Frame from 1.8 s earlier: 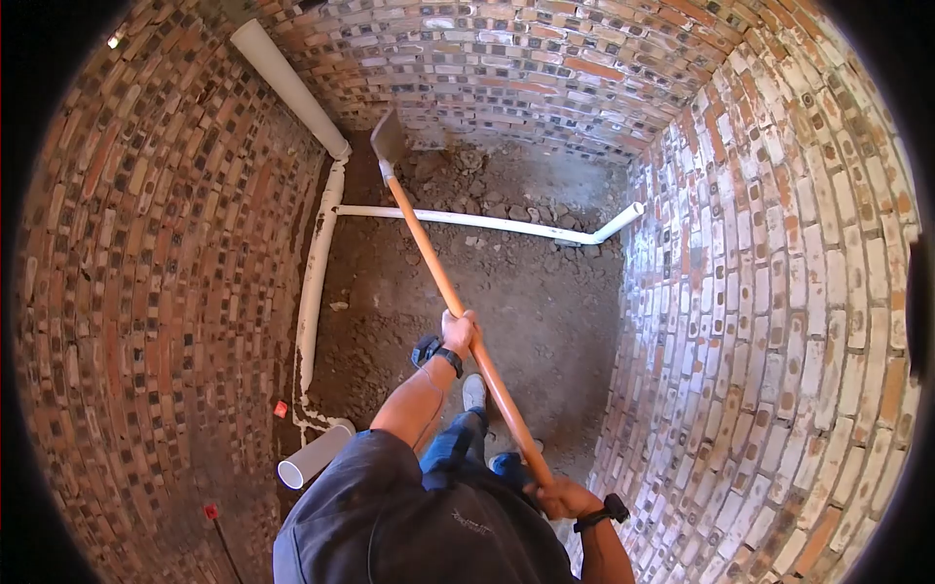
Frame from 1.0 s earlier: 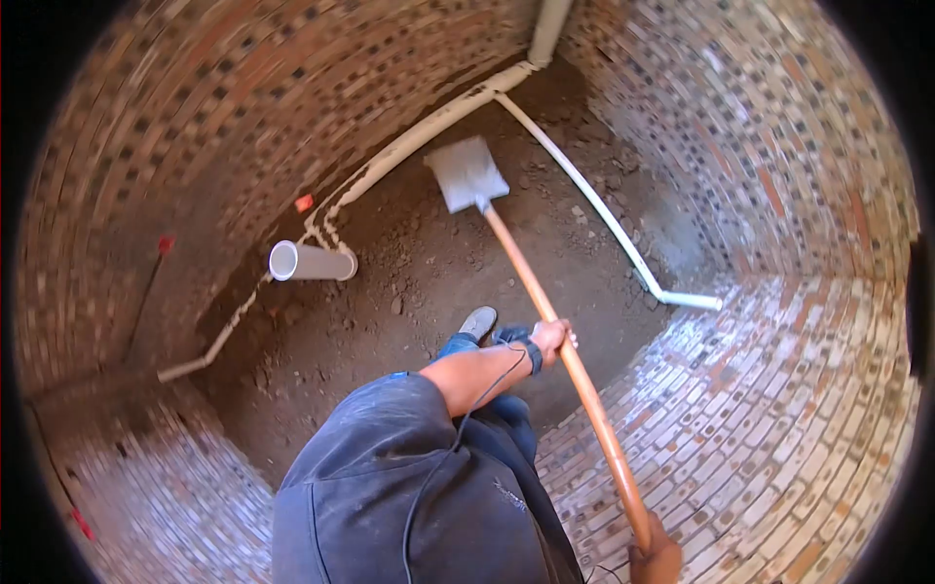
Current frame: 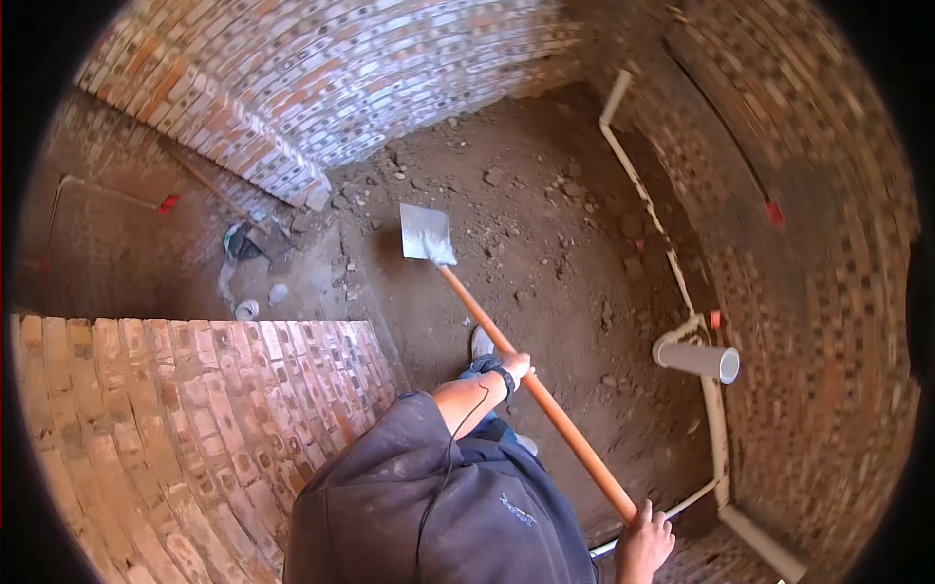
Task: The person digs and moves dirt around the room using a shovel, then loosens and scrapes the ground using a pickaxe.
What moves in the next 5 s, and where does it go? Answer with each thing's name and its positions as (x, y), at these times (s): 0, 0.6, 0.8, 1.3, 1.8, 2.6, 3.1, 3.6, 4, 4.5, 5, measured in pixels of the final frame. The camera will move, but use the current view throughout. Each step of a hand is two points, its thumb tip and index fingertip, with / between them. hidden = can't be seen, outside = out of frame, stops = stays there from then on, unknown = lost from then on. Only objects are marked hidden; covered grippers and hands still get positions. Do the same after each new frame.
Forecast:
wooden-handled shovel: (504, 346) (395, 226) (362, 182) (309, 121) (298, 140) (378, 128) (362, 152) (373, 124) (373, 141) (444, 180) (509, 211)
left hand: (525, 353)/(524, 352) (430, 232)/(431, 239) (393, 187)/(393, 195) (323, 134)/(329, 139) (307, 164)/(312, 163) (409, 134)/(418, 129) (374, 174)/(377, 177) (392, 128)/(394, 129) (387, 160)/(384, 163) (449, 180)/(449, 184) (542, 241)/(518, 241)
right hand: (636, 518)/(649, 500) (580, 271)/(589, 267) (520, 146)/(520, 145) (373, 34)/(374, 36) (339, 54)/(340, 52) (485, 15)/(498, 18) (441, 38)/(441, 39) (498, 32)/(505, 34) (458, 81)/(463, 78) (578, 207)/(589, 203) (597, 305)/(629, 304)

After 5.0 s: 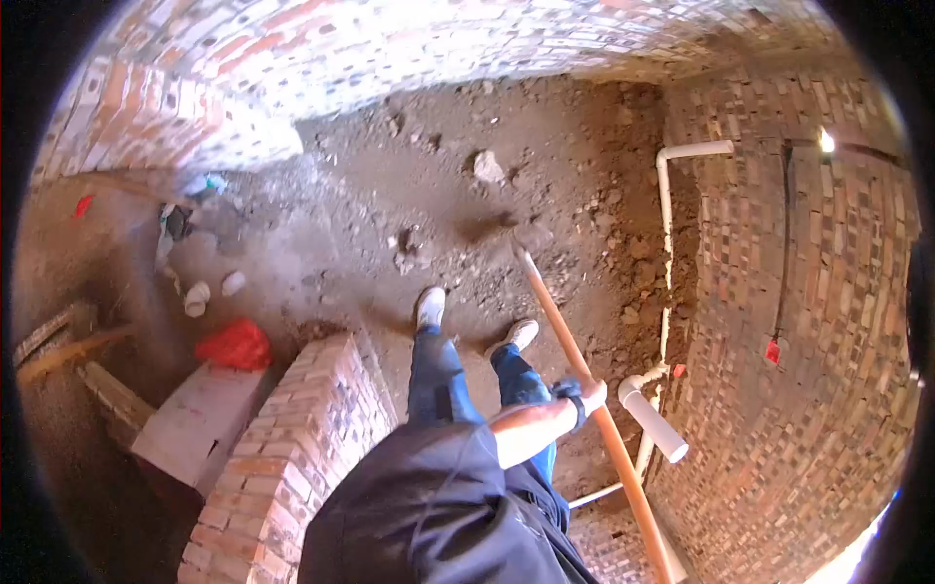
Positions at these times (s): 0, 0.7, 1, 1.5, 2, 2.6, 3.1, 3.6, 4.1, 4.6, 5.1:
wooden-handled shovel: (579, 365) (498, 408) (571, 462) (624, 531) (584, 469) (506, 290) (576, 368) (602, 410) (507, 226) (667, 161) (759, 219)
left hand: (588, 371)/(564, 362) (473, 355)/(459, 351) (546, 410)/(545, 411) (616, 506)/(611, 504) (570, 427)/(563, 422) (477, 234)/(478, 235) (571, 355)/(563, 359) (616, 426)/(614, 431) (464, 191)/(462, 189) (624, 149)/(623, 149) (751, 216)/(755, 222)
right hand: outside (599, 532)/(601, 525) (642, 561)/(643, 553) outside (611, 578)/(618, 572) (611, 441)/(623, 431) (622, 541)/(634, 534) outside/(668, 581) (686, 356)/(694, 333) (816, 269)/(813, 253) (848, 383)/(849, 369)

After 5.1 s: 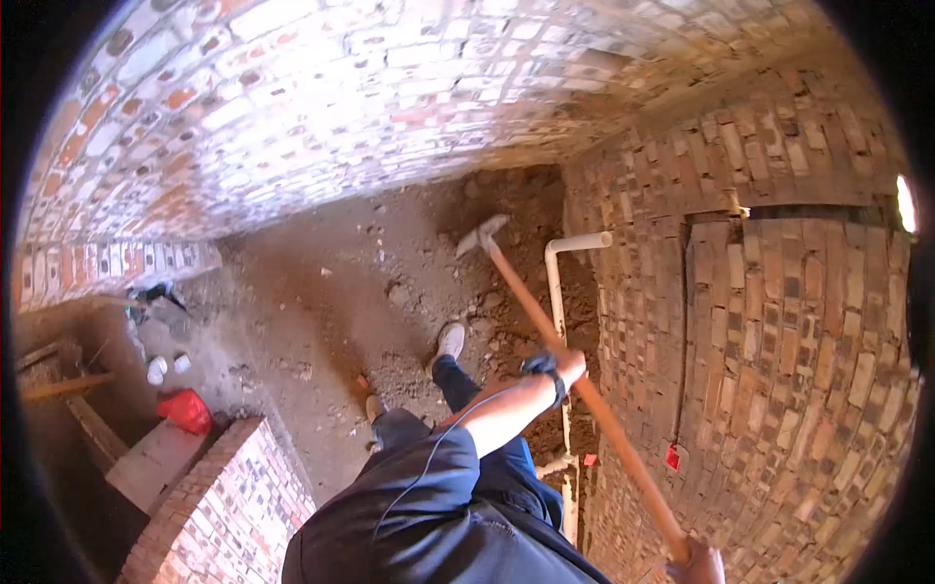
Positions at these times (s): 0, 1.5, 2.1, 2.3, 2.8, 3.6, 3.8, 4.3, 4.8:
wooden-handled shovel: (567, 362) (455, 534) outside outside outside outside outside outside outside
left hand: (576, 349)/(577, 358) (448, 484)/(447, 485) outside outside (390, 537)/(390, 536) outside outside (392, 568)/(391, 566) outside
right hand: (678, 561)/(691, 541) outside outside outside outside outside outside outside outside

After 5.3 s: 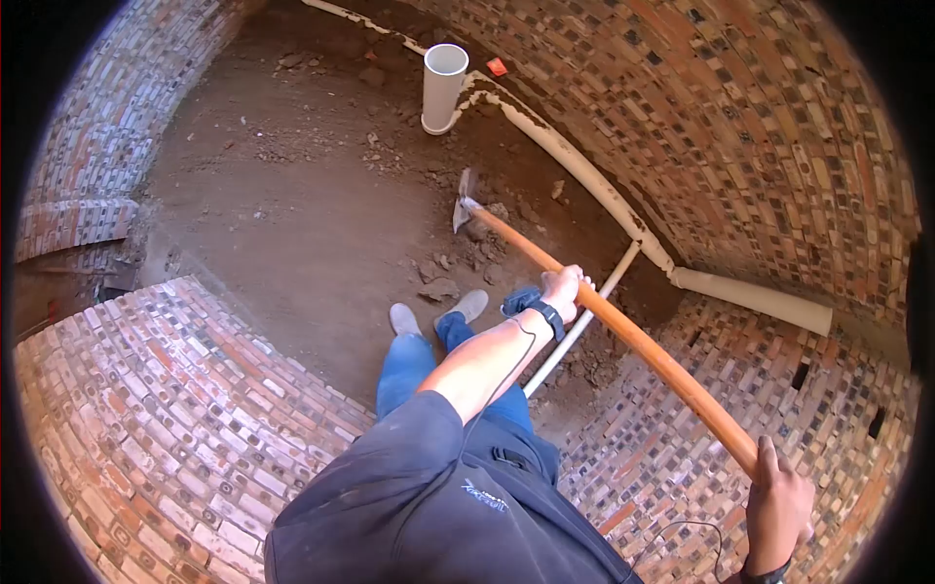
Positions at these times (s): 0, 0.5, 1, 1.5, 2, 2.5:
wooden-handled shovel: (592, 301) (490, 355) (566, 343) (566, 278) (528, 142) (507, 40)
left hand: (581, 264)/(579, 267) (448, 320)/(445, 322) (448, 332)/(447, 334) (445, 280)/(444, 279) (425, 178)/(424, 179) (421, 125)/(416, 128)
right hand: (769, 471)/(771, 439) (669, 442)/(676, 415) (735, 330)/(743, 302) (748, 253)/(755, 230) (732, 82)/(736, 67) outside

